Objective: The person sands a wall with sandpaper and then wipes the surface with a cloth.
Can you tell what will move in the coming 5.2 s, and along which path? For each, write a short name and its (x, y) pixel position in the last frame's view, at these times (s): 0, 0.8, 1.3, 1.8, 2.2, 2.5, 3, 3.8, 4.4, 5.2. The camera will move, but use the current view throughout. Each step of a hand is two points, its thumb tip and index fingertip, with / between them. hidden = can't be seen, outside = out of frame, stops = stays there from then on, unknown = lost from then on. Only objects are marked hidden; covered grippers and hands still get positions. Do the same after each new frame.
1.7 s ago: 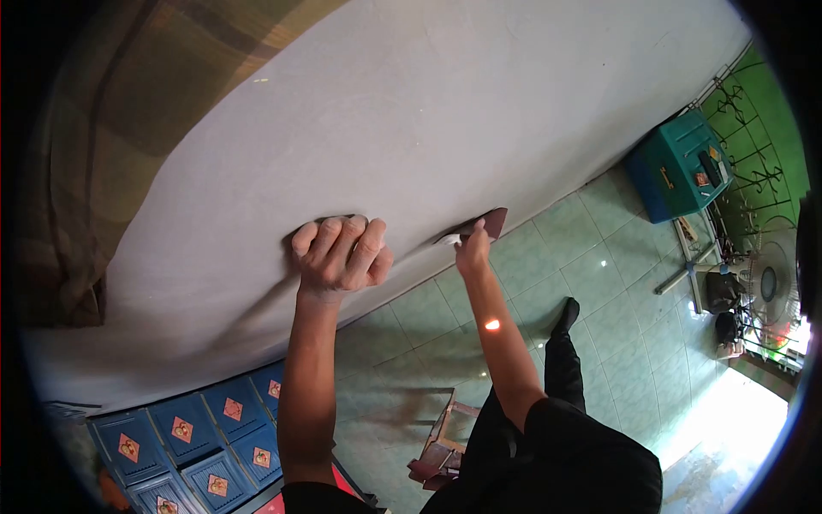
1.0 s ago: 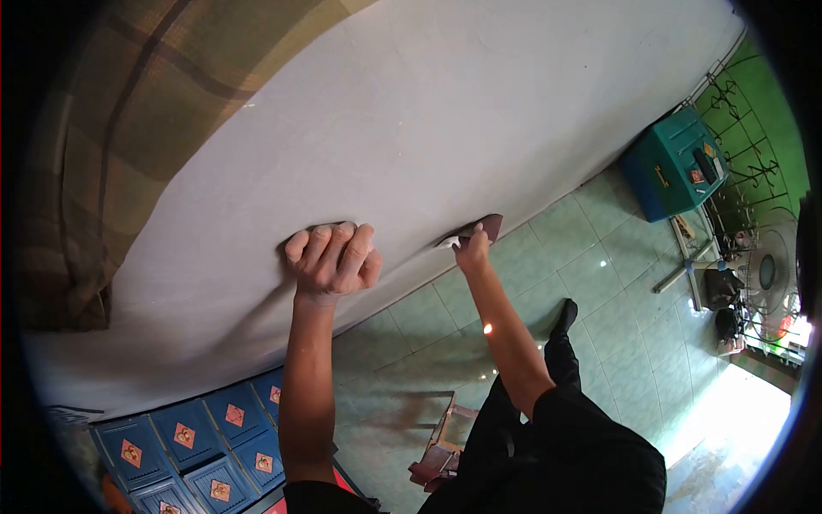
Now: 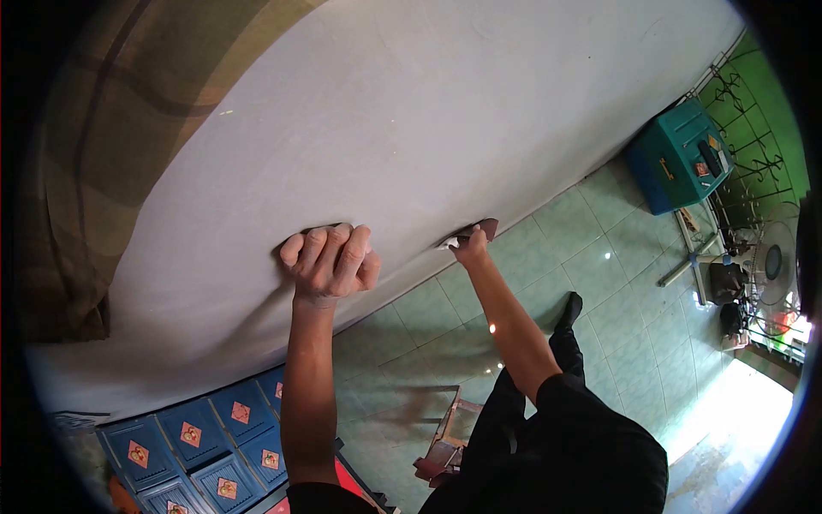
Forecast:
dark red sandpaper sheet: (473, 233) (452, 232) (468, 229) (476, 226) (463, 228) (477, 225) (484, 220) (503, 207) (522, 196) (527, 190)
left hand: (353, 241)/(362, 229) (354, 240)/(362, 226) (355, 241)/(362, 227) (354, 240)/(361, 228) (354, 240)/(361, 228) (353, 241)/(362, 229) (352, 239)/(359, 226) (355, 238)/(361, 226) (362, 239)/(368, 228) (431, 195)/(433, 184)
right hand: (475, 219)/(464, 215) (450, 225)/(440, 222) (469, 217)/(461, 215) (478, 215)/(465, 215) (466, 222)/(456, 220) (481, 214)/(468, 213) (485, 207)/(473, 206) (502, 196)/(497, 194) (528, 177)/(511, 177) (529, 177)/(538, 172)

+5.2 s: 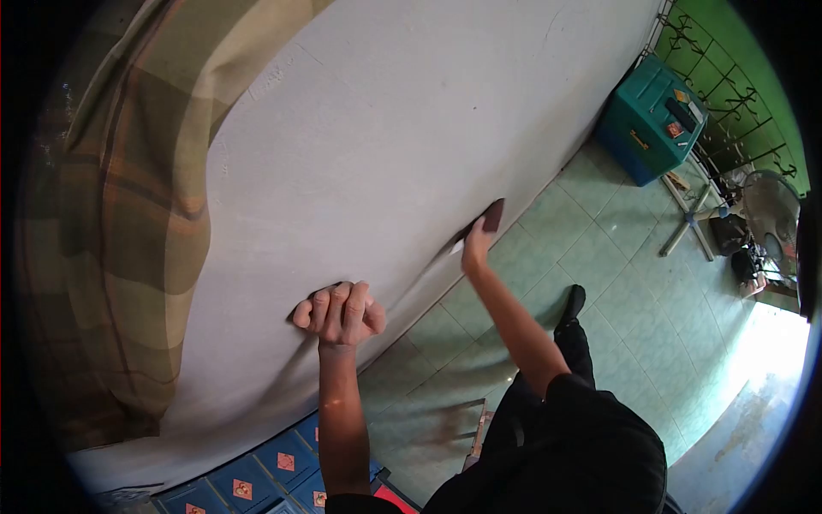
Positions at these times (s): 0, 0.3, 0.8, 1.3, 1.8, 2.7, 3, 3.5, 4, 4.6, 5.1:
dark red sandpaper sheet: (484, 221) (488, 218) (485, 219) (474, 223) (463, 233) (493, 201) (514, 181) (536, 150) (534, 149) (521, 156) (522, 159)
left hand: (360, 291)/(360, 280) (359, 292)/(361, 281) (361, 289)/(361, 278) (363, 291)/(364, 283) (360, 289)/(364, 282) (359, 287)/(361, 280) (361, 286)/(361, 280) (373, 275)/(377, 261) (394, 221)/(349, 237) (407, 203)/(345, 237) (400, 197)/(341, 239)
right hand: (482, 209)/(494, 199) (489, 212)/(487, 205) (486, 216)/(481, 211) (495, 208)/(503, 197) (471, 223)/(483, 208) (503, 191)/(486, 193) (523, 160)/(503, 166) (544, 127)/(524, 131) (543, 125)/(522, 122) (533, 134)/(513, 126) (528, 126)/(507, 126)

